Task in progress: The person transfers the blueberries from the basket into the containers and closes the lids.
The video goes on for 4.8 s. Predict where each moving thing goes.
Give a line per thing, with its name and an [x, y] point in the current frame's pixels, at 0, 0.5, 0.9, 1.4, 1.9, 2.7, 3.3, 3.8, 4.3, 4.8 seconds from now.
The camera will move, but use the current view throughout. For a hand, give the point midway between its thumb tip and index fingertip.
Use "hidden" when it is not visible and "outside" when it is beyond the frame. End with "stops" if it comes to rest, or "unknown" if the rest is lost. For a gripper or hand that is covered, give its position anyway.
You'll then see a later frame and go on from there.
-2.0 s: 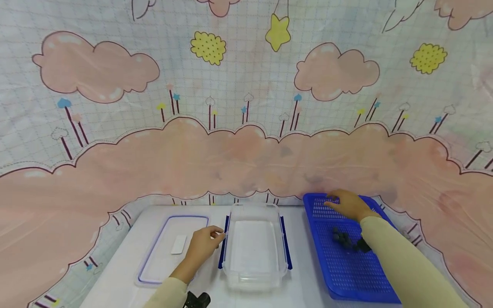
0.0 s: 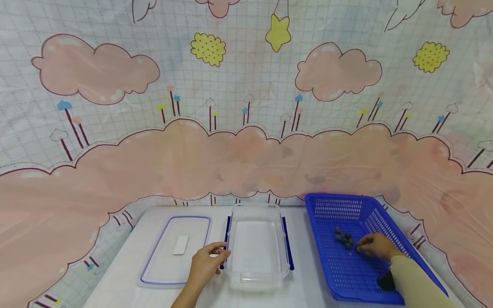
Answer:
dark blueberry: [358, 249] [356, 247] [353, 241] [349, 237] [342, 234] [331, 229] [315, 220] [297, 212] [285, 207] [275, 207]
right hand: [354, 248] [353, 246] [349, 240] [345, 235] [338, 234] [326, 228] [310, 222] [292, 214] [280, 209] [270, 207]

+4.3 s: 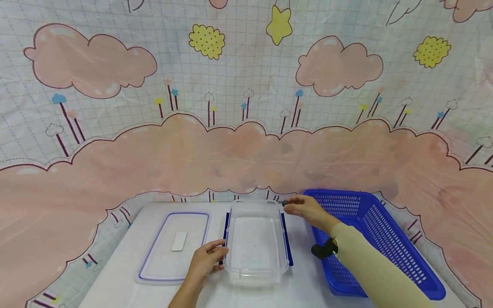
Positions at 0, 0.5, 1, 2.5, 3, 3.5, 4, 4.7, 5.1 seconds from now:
dark blueberry: [284, 203] [274, 203] [261, 206] [242, 220] [241, 222] [242, 225] stops
right hand: [280, 205] [270, 203] [256, 208] [237, 221] [238, 224] [238, 227] [238, 216] [330, 185] [347, 213]

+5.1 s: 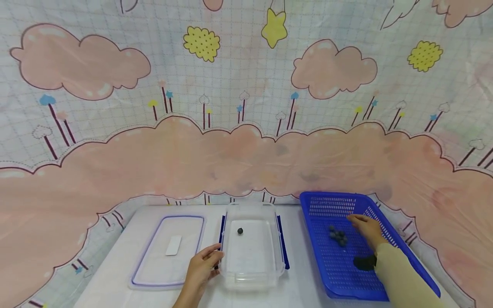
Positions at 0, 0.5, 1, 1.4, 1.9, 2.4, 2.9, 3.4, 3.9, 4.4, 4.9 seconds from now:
dark blueberry: [342, 234] [342, 234] [342, 233] [341, 233] [343, 231] [343, 228] [339, 224] [332, 219] [323, 218] [315, 214] [305, 208]
right hand: [343, 216] [339, 226] [337, 230] [337, 231] [338, 230] [338, 226] [334, 222] [327, 218] [317, 217] [310, 213] [300, 207]

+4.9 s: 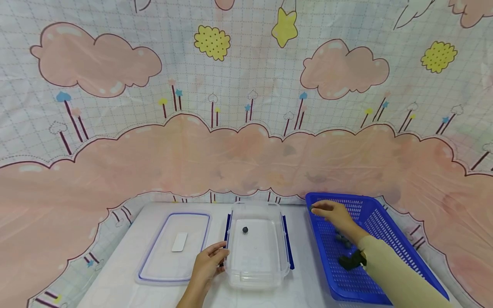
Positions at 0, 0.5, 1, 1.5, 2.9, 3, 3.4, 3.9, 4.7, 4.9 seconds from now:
dark blueberry: [311, 209] [298, 206] [285, 203] [273, 203] [253, 222] [253, 222] [251, 228] stops
right hand: [306, 208] [293, 206] [280, 203] [269, 203] [248, 222] [248, 223] [247, 229] [247, 230] [293, 190] [321, 192]

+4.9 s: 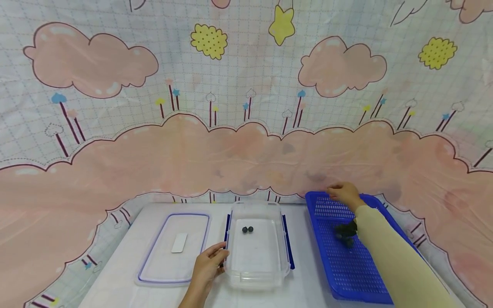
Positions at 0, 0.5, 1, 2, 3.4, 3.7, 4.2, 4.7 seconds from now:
dark blueberry: [337, 228] [337, 228] [338, 228] [339, 225] [331, 215] [325, 213] [321, 213] [309, 214]
right hand: [320, 190] [337, 214] [334, 225] [335, 224] [325, 213] [320, 211] [316, 212] [304, 214]

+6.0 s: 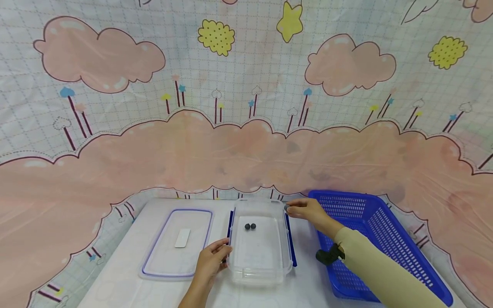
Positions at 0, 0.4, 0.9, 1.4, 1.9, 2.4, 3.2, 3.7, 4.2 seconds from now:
dark blueberry: [287, 207] [276, 205] [264, 206] [260, 209] [259, 220] [258, 225] stops
right hand: [282, 207] [271, 204] [260, 205] [254, 209] [254, 219] [254, 225] [283, 193] [342, 204] [351, 233]

